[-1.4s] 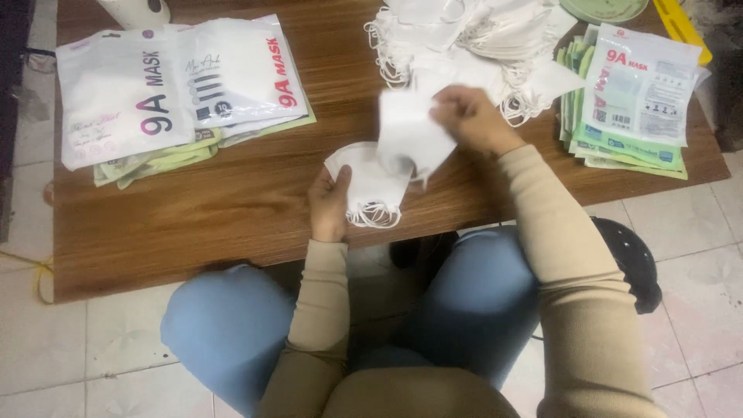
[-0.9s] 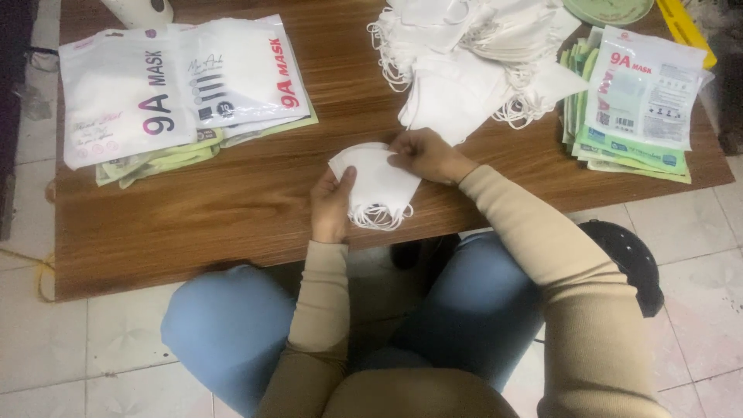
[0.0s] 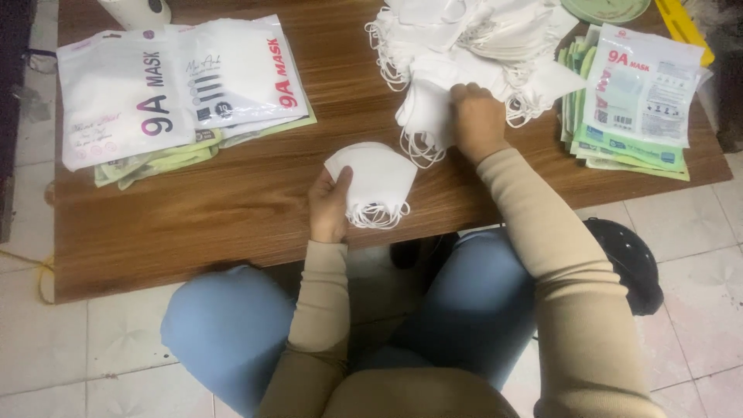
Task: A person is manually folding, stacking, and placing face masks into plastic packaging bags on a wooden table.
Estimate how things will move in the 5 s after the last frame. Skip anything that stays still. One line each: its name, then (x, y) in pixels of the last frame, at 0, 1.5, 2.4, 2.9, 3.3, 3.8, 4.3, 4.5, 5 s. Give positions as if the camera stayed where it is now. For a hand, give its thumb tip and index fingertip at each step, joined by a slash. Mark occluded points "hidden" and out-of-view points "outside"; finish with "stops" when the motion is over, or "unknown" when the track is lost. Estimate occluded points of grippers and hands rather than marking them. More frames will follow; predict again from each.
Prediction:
white folded face mask: hidden (435, 102) (396, 161) (382, 178) hidden hidden hidden hidden hidden
white folded face mask: hidden hidden (446, 90) (446, 90) (433, 103) (433, 103) (427, 110) (401, 151) (389, 177)
left hand: (351, 164)/(346, 159) (351, 163)/(344, 158) (351, 172)/(353, 159) (351, 165)/(352, 163) (355, 168)/(356, 166) (357, 168)/(357, 167) (351, 164)/(353, 157) (343, 161)/(351, 155) (350, 155)/(359, 150)
right hand: (457, 105)/(458, 101) (452, 123)/(463, 100) (405, 135)/(402, 131) (410, 127)/(409, 123) (448, 120)/(463, 89) (452, 112)/(457, 95) (449, 97)/(450, 84) (415, 132)/(410, 120) (395, 157)/(389, 146)

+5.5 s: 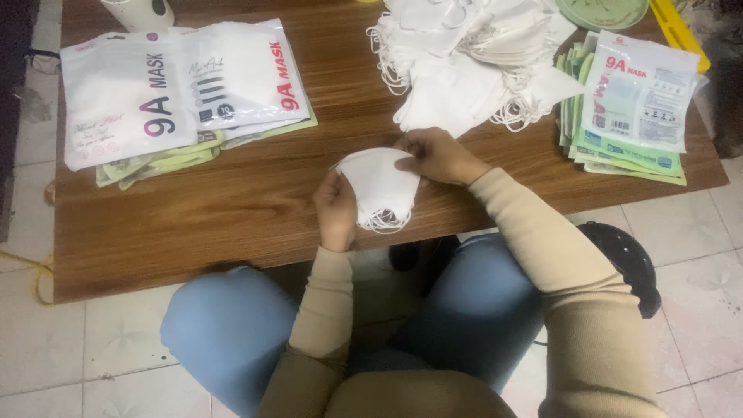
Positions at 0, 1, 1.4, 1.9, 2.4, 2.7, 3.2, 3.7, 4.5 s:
stack of white face masks: (378, 183) (383, 183) (370, 179) (355, 190) (356, 179) (365, 182) (363, 183) (375, 189) (381, 189)
white folded face mask: hidden hidden hidden hidden (438, 102) (438, 102) (438, 101) (386, 183) (383, 185)
left hand: (344, 170)/(349, 161) (342, 162)/(351, 159) (336, 163)/(338, 158) (305, 184)/(312, 158) (321, 167)/(327, 158) (330, 166)/(332, 159) (333, 164)/(336, 159) (348, 167)/(353, 162) (352, 166)/(356, 163)
right hand: (397, 162)/(398, 151) (410, 157)/(409, 150) (395, 141)/(396, 145) (363, 188)/(379, 152) (448, 113)/(464, 88) (453, 115)/(461, 98) (451, 88)/(455, 81) (385, 161)/(386, 158) (404, 130)/(402, 126)

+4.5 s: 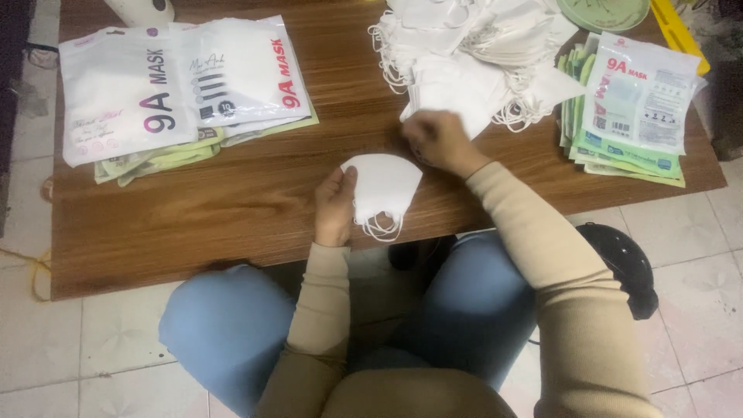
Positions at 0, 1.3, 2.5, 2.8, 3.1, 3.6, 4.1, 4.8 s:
stack of white face masks: (382, 188) (367, 189) (377, 184) (377, 184) (378, 185) (375, 183) (377, 187) (384, 186)
white folded face mask: (453, 93) (400, 169) (378, 180) hidden hidden hidden hidden hidden
white folded face mask: hidden (443, 100) (443, 100) (443, 100) (437, 103) (441, 101) (389, 178) (387, 183)
right hand: (405, 130)/(403, 125) (402, 157)/(404, 156) (448, 124)/(460, 103) (456, 110)/(459, 101) (460, 108)/(458, 101) (460, 88)/(465, 86) (400, 151)/(396, 150) (393, 159)/(389, 158)

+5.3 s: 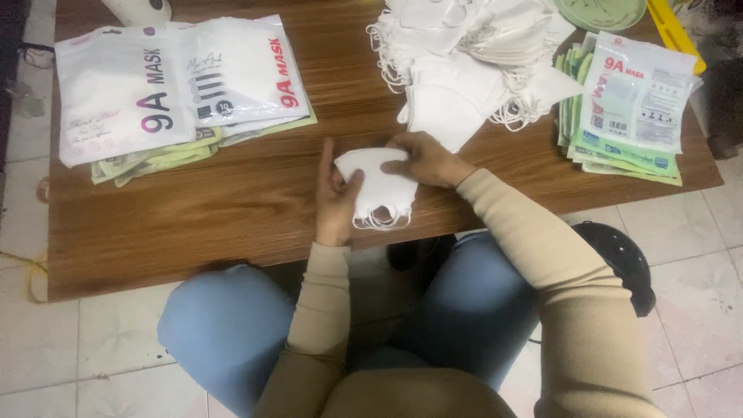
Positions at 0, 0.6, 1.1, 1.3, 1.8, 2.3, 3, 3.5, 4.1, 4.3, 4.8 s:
white folded face mask: (449, 104) (449, 104) (437, 106) (412, 136) (384, 180) (380, 179) hidden hidden hidden hidden hidden
white folded face mask: hidden hidden hidden hidden (443, 106) (443, 106) (424, 114) (389, 181) (382, 179) hidden hidden
left hand: (362, 172)/(326, 142) (362, 176)/(359, 158) (361, 175)/(358, 160) (353, 167)/(355, 160) (356, 164)/(357, 166) (356, 165)/(357, 165) (348, 162)/(349, 163) (355, 163)/(362, 167) stops
right hand: (383, 167)/(383, 157) (452, 125)/(465, 103) (449, 101)/(457, 91) (427, 123)/(429, 114) (389, 163)/(389, 157) (451, 120)/(463, 103) (441, 104)/(445, 95) (391, 167)/(404, 168) (448, 114)/(456, 97) (453, 121)/(463, 108) (459, 108)/(461, 108)

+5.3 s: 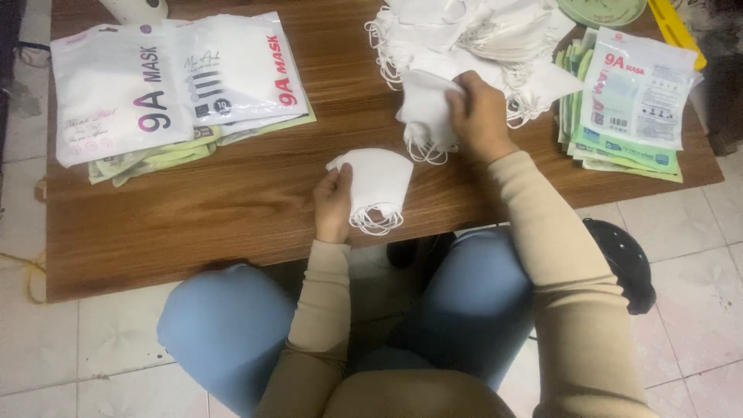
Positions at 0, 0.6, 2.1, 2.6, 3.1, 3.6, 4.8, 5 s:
white folded face mask: (431, 107) (382, 173) (384, 180) hidden hidden hidden hidden hidden
white folded face mask: hidden (440, 99) (440, 99) (430, 108) (432, 103) (435, 101) (383, 167) (380, 169)
right hand: (451, 91)/(456, 92) (392, 157)/(393, 153) (444, 125)/(466, 82) (457, 93)/(458, 94) (449, 116)/(457, 95) (446, 122)/(468, 95) (389, 164)/(397, 145) (381, 171)/(391, 149)

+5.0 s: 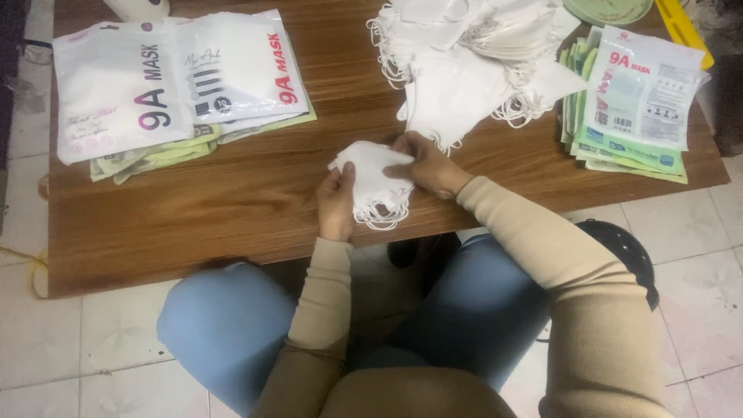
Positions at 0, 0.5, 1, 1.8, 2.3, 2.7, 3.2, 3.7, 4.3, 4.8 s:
stack of white face masks: (374, 179) (374, 177) (377, 182) (373, 176) (377, 180) (351, 166) (340, 175) (363, 173) (358, 178) (370, 178)
white folded face mask: (448, 99) (448, 99) (448, 99) (425, 113) (385, 172) hidden hidden hidden hidden hidden
white folded face mask: hidden hidden hidden hidden (449, 94) (449, 94) (449, 94) (437, 104) (395, 144) (374, 172)
left hand: (355, 160)/(354, 162) (350, 161)/(350, 163) (358, 166)/(354, 165) (345, 166)/(347, 158) (352, 163)/(354, 158) (313, 153)/(319, 141) (303, 159)/(311, 145) (334, 160)/(335, 152) (341, 163)/(340, 158) (348, 162)/(347, 156)
right hand: (381, 174)/(391, 152) (405, 165)/(405, 147) (452, 124)/(466, 92) (450, 99)/(452, 97) (392, 156)/(396, 153) (398, 139)/(399, 129) (365, 189)/(374, 159) (455, 118)/(469, 89) (411, 130)/(410, 124) (381, 158)/(385, 155)

